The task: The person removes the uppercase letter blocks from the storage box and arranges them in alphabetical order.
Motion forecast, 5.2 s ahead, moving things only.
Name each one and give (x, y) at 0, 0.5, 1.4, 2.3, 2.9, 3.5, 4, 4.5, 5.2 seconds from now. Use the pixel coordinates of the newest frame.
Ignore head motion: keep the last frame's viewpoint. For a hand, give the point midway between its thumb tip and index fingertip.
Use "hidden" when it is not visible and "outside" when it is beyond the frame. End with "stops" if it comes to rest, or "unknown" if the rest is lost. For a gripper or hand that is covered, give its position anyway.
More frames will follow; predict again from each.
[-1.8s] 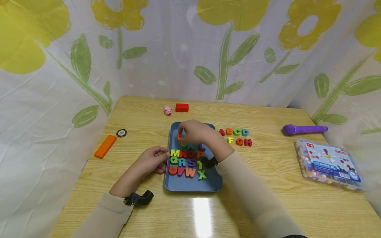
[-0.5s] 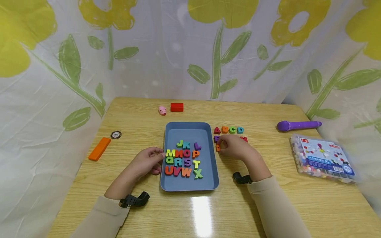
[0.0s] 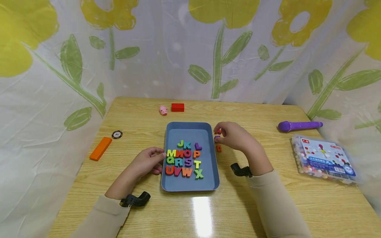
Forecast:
green letter J block: (180, 143) (180, 143) (180, 142) (229, 140) (228, 148) stops
right hand: (209, 137) (177, 140) (174, 143) (222, 141) (223, 147) (218, 139) (184, 137) (183, 141) (181, 140)

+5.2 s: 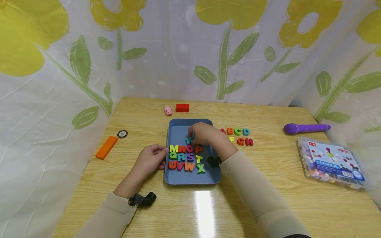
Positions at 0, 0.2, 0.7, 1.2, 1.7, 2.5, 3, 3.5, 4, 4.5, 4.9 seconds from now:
teal letter K block: (189, 140) (189, 138) (230, 137) (242, 149) (242, 150) hidden hidden (242, 151) stops
purple letter L block: (203, 144) (203, 144) (203, 144) (203, 144) (203, 144) (203, 144) (198, 140) (198, 140) (213, 134) (249, 143) (252, 151)
right hand: (186, 141) (186, 138) (225, 138) (238, 148) (237, 149) (197, 132) (194, 140) (195, 142) (207, 135) (242, 145) (244, 150)

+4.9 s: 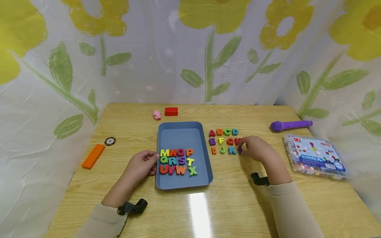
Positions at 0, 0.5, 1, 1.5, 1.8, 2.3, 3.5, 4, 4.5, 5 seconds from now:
blue storage tray: (183, 155) (184, 155) (184, 154) (174, 148) stops
yellow letter M block: (164, 153) (164, 153) (164, 153) (157, 149) (157, 148) (157, 147) (219, 153) (216, 158) stops
left hand: (155, 154) (156, 154) (156, 164) (148, 161) (149, 161) (148, 161) stops
right hand: (234, 150) (226, 146) (166, 146) (157, 149) (156, 148) (156, 148) (217, 154) (215, 159) (212, 155) (171, 137)

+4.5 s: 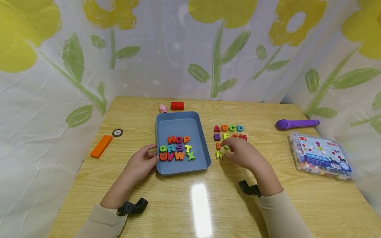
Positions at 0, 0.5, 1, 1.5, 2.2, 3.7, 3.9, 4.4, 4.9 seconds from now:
red letter N block: (171, 139) (171, 139) (169, 139) (168, 139) (213, 131) (231, 155) stops
right hand: (216, 150) (176, 132) (168, 140) (167, 140) (210, 133) (221, 148) (205, 138) (176, 137) (176, 140)

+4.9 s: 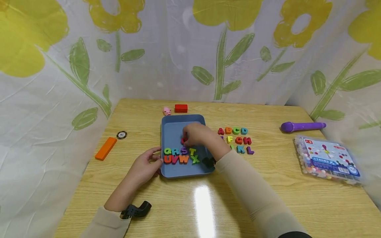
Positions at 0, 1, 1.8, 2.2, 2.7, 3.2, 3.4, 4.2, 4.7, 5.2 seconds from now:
crimson letter O block: (184, 141) (234, 142) (245, 158) stops
orange letter P block: (192, 142) (192, 142) (192, 142) (192, 142) (192, 142) (192, 142) (191, 142) (216, 134) (252, 153) (253, 159)
right hand: (180, 143) (228, 144) (238, 159) (238, 155) (199, 135) (188, 140) (188, 143) (212, 136) (246, 152) (248, 159)

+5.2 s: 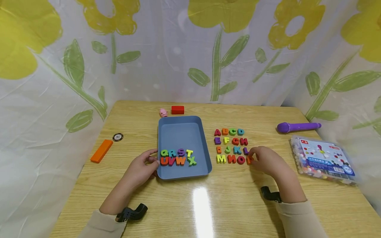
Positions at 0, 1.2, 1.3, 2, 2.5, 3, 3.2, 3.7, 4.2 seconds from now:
green letter Q block: (164, 153) (164, 153) (164, 153) (164, 151) (180, 138) (228, 157) (225, 165) (222, 167) (222, 168)
right hand: (244, 159) (167, 143) (162, 147) (160, 152) (176, 141) (220, 160) (219, 166) (217, 168) (198, 148)

